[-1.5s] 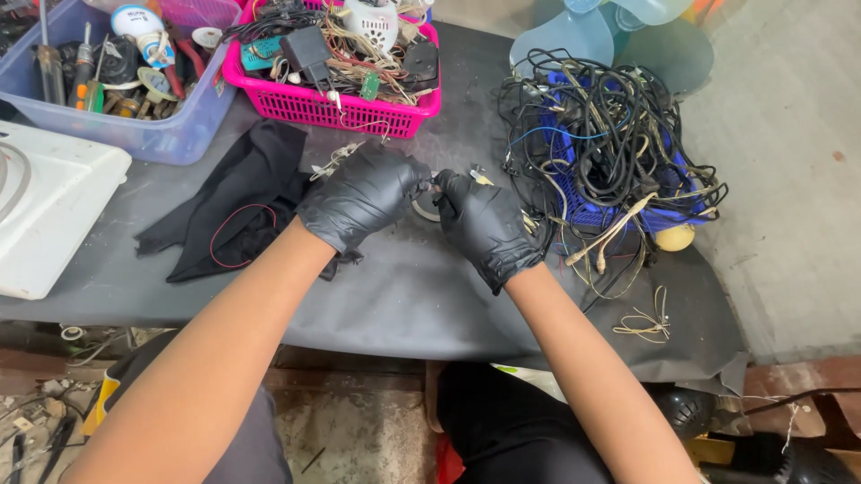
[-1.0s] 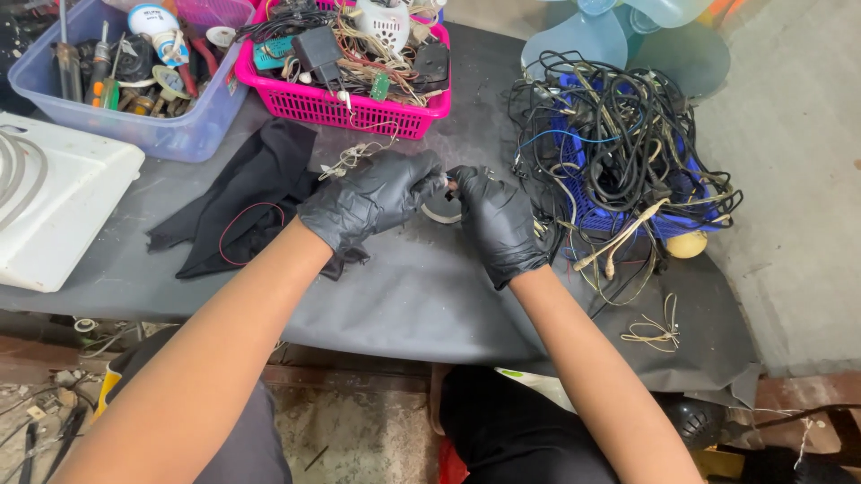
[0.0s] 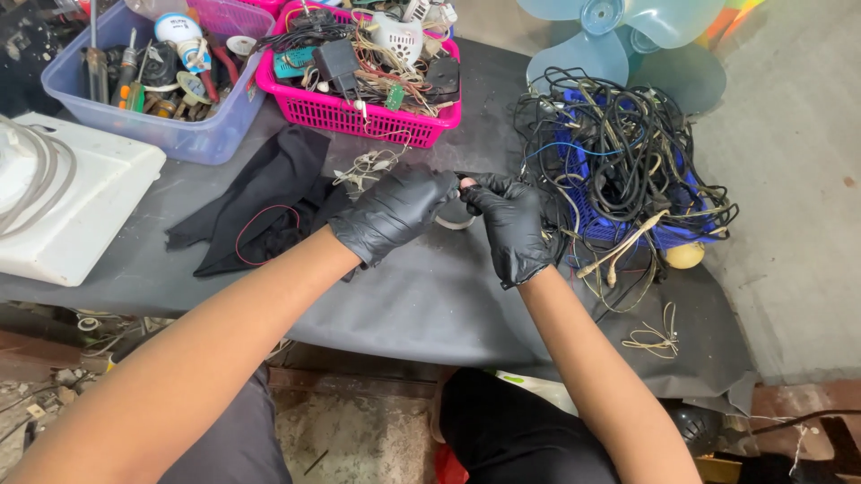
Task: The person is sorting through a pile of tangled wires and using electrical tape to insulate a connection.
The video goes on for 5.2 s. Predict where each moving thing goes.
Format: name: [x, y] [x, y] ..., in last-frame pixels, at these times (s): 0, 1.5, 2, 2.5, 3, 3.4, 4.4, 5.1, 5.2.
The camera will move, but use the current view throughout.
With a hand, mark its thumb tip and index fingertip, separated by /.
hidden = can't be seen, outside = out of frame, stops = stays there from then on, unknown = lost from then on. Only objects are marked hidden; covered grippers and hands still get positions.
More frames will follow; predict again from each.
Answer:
white tape roll: [455, 210] [454, 208] [451, 197] [438, 199] [432, 183] [435, 190] [438, 180] [437, 191] [441, 182]
thin wires with red alligator clip: [457, 188] [428, 170] [443, 147] [459, 166] [447, 144] [450, 160] [448, 142] [453, 152] [451, 143]
left hand: [447, 197]/[442, 194] [400, 174]/[398, 177] [427, 175]/[425, 164] [450, 174]/[440, 174] [426, 155]/[428, 156] [432, 168]/[431, 172] [419, 141]/[427, 162] [428, 147]/[431, 170] [436, 136]/[444, 163]
right hand: [459, 178]/[462, 183] [453, 235]/[454, 212] [469, 190]/[476, 185] [444, 196]/[454, 183] [435, 194]/[447, 184] [440, 196]/[449, 186] [435, 190]/[449, 178] [438, 187]/[450, 178] [430, 187]/[444, 174]

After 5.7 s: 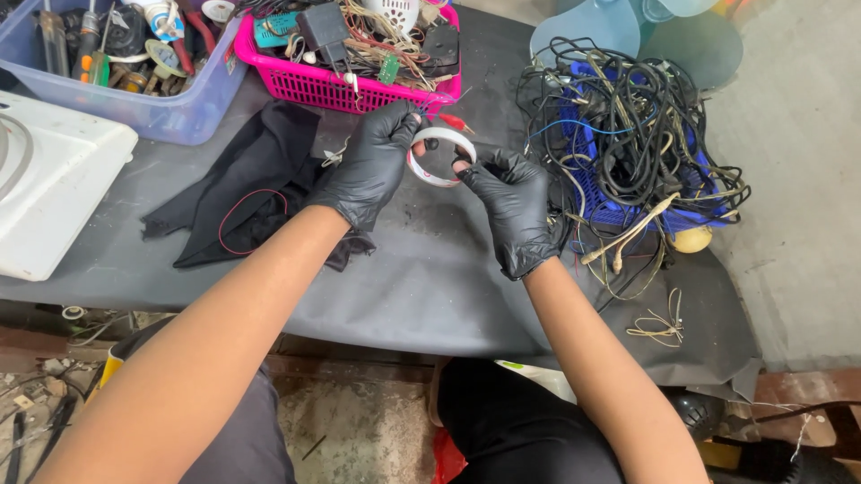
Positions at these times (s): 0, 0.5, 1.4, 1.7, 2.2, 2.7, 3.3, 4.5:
white tape roll: [441, 156] [446, 163] [450, 153] [444, 159] [445, 160] [448, 173] [441, 176] [448, 179]
thin wires with red alligator clip: [447, 117] [458, 124] [450, 120] [447, 119] [441, 125] [457, 137] [460, 143] [471, 145]
left hand: [423, 111]/[437, 139] [430, 118]/[438, 135] [424, 121]/[438, 138] [417, 123]/[435, 139] [417, 121]/[427, 132] [449, 139]/[444, 143] [454, 144]/[447, 135] [436, 164]/[460, 146]
right hand: [458, 165]/[470, 156] [449, 160]/[474, 131] [442, 166]/[447, 164] [433, 171]/[439, 173] [412, 178]/[420, 171] [463, 161]/[461, 155] [437, 173]/[442, 176] [439, 180]/[445, 180]

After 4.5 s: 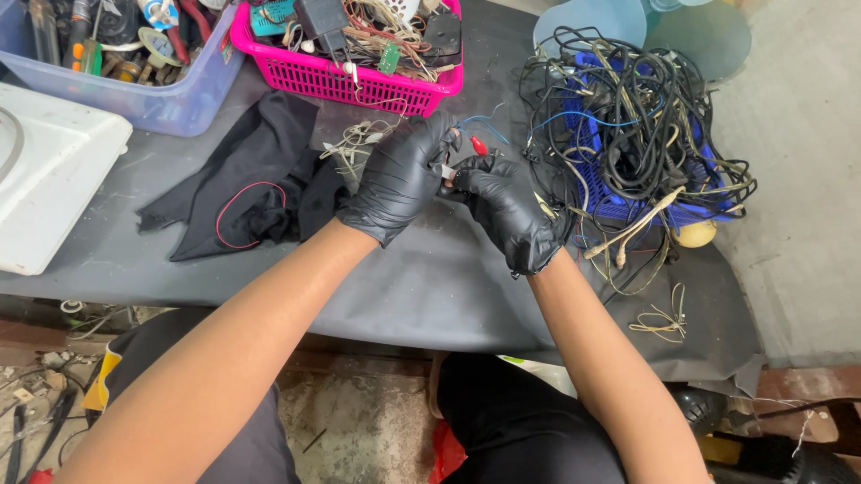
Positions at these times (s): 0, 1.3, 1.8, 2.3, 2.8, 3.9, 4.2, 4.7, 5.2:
left hand: [436, 158]/[460, 139] [456, 146]/[450, 145] [459, 149]/[454, 133] [451, 165]/[450, 141] [467, 162]/[452, 144] [455, 140]/[450, 122] [461, 128]/[454, 120] [464, 128]/[452, 128] [456, 136]/[451, 130]
right hand: [439, 174]/[445, 174] [454, 188]/[452, 181] [439, 176]/[443, 175] [455, 171]/[459, 174] [442, 177]/[445, 175] [453, 171]/[452, 170] [434, 176]/[438, 174] [443, 172]/[444, 168] [447, 168]/[447, 174]

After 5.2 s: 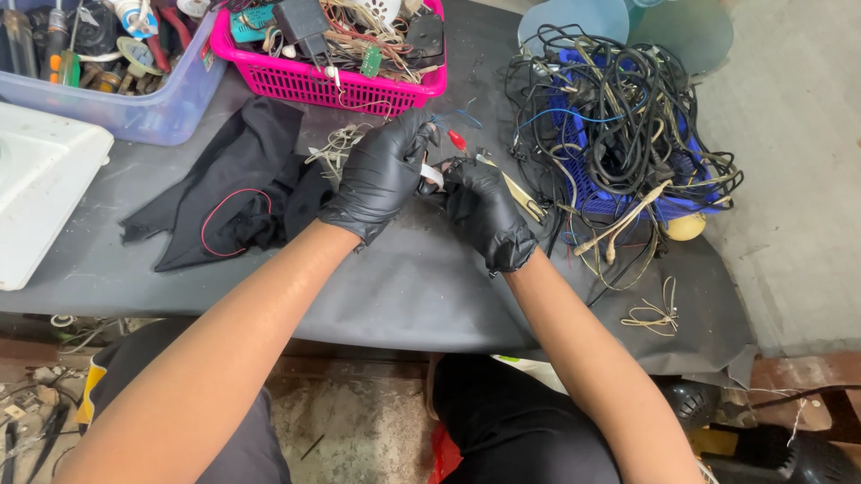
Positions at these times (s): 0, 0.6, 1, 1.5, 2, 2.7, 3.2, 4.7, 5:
white tape roll: [432, 177] [429, 177] [427, 175] [428, 180] [426, 175] [429, 177] [427, 178] [417, 169] [417, 166]
thin wires with red alligator clip: [452, 134] [451, 135] [450, 134] [447, 135] [448, 133] [451, 136] [449, 134] [437, 124] [438, 124]
left hand: [438, 135]/[433, 128] [446, 114]/[426, 128] [442, 119]/[421, 126] [434, 140]/[430, 127] [436, 130]/[428, 125] [441, 131]/[421, 140] [438, 133]/[425, 138] [420, 132]/[420, 108] [426, 155]/[425, 116]
right hand: [429, 167]/[429, 173] [427, 177]/[428, 178] [419, 173]/[418, 171] [438, 170]/[430, 169] [421, 176]/[424, 176] [422, 177]/[421, 174] [429, 178]/[423, 172] [443, 148]/[452, 157] [416, 151]/[429, 160]

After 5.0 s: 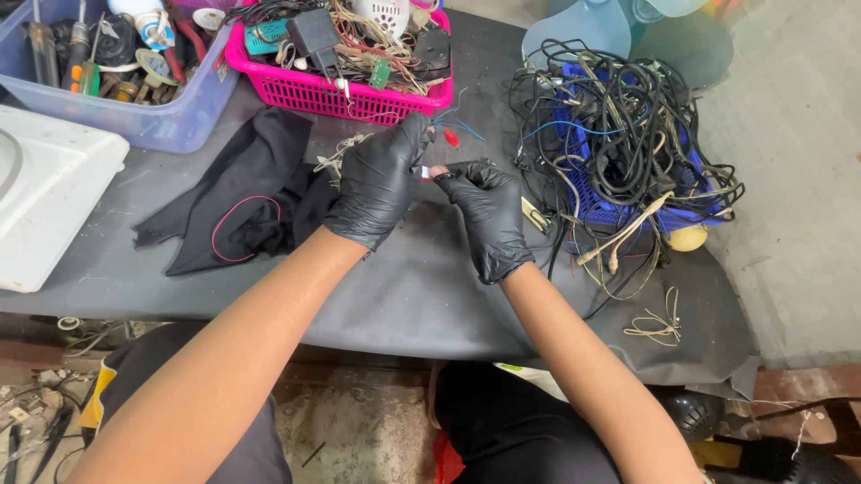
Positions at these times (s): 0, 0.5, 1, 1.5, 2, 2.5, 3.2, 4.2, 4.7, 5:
thin wires with red alligator clip: [447, 132] [451, 131] [444, 121] [439, 122] [441, 123] [434, 116] [443, 124] [453, 132] [440, 122] [433, 126]
left hand: [434, 162]/[434, 123] [445, 143]/[439, 121] [421, 121]/[424, 114] [420, 127]/[421, 121] [428, 142]/[421, 125] [409, 124]/[413, 125] [425, 125]/[426, 112] [434, 129]/[442, 134] [415, 115]/[426, 125] [412, 118]/[422, 131]
right hand: [424, 158]/[436, 167] [433, 164]/[435, 167] [448, 162]/[448, 166] [432, 164]/[444, 168] [432, 169]/[437, 166] [470, 154]/[459, 158] [432, 161]/[443, 161] [462, 170]/[461, 168] [472, 165]/[468, 161] [466, 160]/[462, 159]

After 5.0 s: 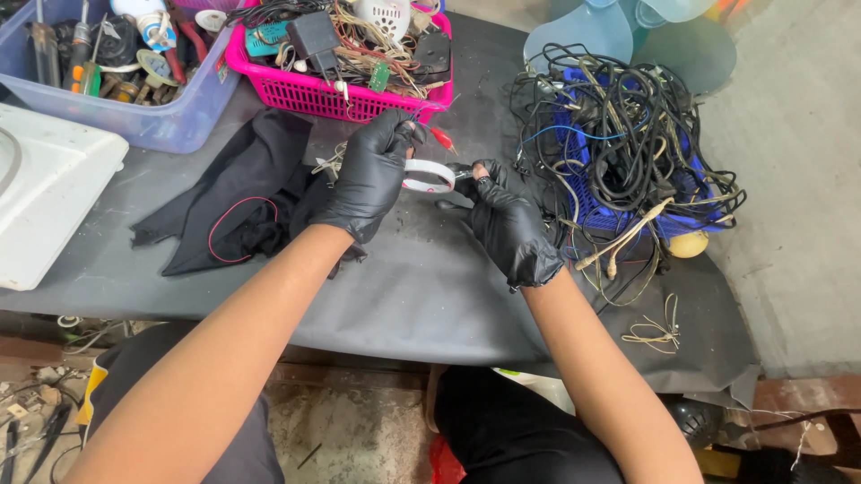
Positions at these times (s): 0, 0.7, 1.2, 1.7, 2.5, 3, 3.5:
white tape roll: [428, 176] [438, 197] [439, 189] [440, 185] [447, 180] stops
thin wires with red alligator clip: [435, 132] [440, 140] [451, 138] [455, 143] [466, 134] [471, 130] [459, 148]
left hand: [413, 124]/[423, 137] [419, 140]/[426, 142] [429, 156]/[431, 130] [424, 162]/[440, 133] [444, 170]/[455, 116] [445, 167]/[458, 112] [448, 149]/[448, 112]
right hand: [467, 167]/[463, 165] [446, 167]/[447, 169] [432, 142]/[437, 139] [441, 138]/[443, 135] [470, 130]/[469, 127] [478, 135]/[472, 132] [473, 152]/[480, 116]

